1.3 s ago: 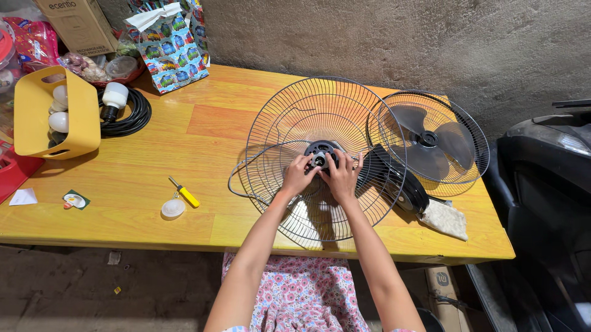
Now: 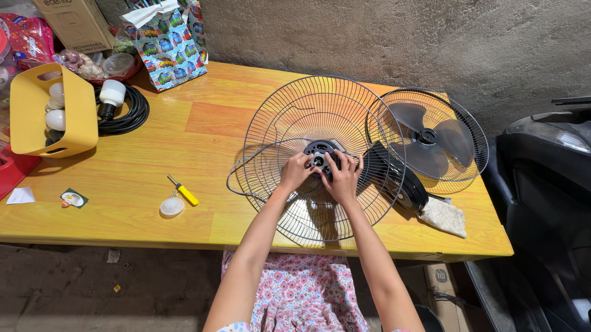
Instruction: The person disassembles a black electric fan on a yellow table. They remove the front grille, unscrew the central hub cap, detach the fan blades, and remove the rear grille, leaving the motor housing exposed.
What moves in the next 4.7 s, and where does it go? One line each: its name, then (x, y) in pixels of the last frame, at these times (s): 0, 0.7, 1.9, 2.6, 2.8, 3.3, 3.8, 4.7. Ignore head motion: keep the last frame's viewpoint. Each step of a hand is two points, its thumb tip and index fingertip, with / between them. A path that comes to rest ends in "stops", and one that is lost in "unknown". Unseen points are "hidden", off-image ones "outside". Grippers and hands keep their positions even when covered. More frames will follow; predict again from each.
grey plastic lock nut: (319, 161) (309, 166) (301, 167) (297, 167) (294, 166) (239, 184) (191, 214) (185, 217)
rear wire grille with open hub: (322, 157) (322, 157) (322, 157) (322, 157) (322, 157) (322, 157) (322, 157) (310, 164)
left hand: (320, 171)/(311, 156) (306, 174)/(303, 162) (303, 181)/(288, 156) (299, 182)/(286, 157) (295, 182)/(286, 158) (227, 179)/(228, 175) (180, 210)/(177, 199) (254, 176)/(239, 162)
right hand: (320, 174)/(327, 155) (310, 174)/(315, 156) (303, 178)/(307, 159) (298, 177)/(304, 158) (294, 177)/(302, 157) (242, 190)/(249, 170) (199, 220)/(204, 201) (299, 162)/(304, 146)

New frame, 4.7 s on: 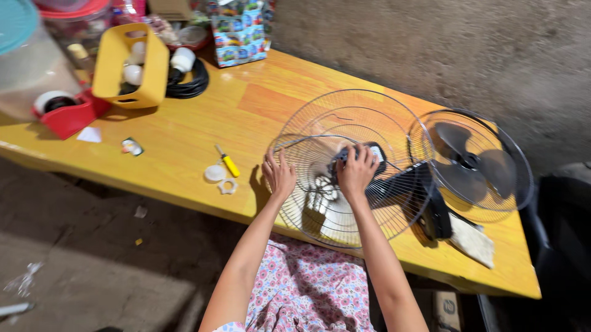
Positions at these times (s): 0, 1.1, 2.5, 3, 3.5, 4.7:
rear wire grille with open hub: (349, 166) (343, 171) (343, 153) (390, 130) (409, 135) (426, 121)
front wire grille with black rim: (470, 161) (470, 161) (470, 161) (470, 161) (470, 161) (462, 173)
left hand: (294, 166)/(282, 150) (286, 165)/(272, 154) (288, 129)/(279, 113) (330, 138)/(318, 128) (347, 133)/(346, 131) (372, 124)/(366, 120)
right hand: (341, 161)/(349, 146) (415, 170)/(420, 155) (429, 162)/(423, 166) (456, 177)/(451, 179) (477, 179)/(464, 181) (473, 189)/(488, 185)

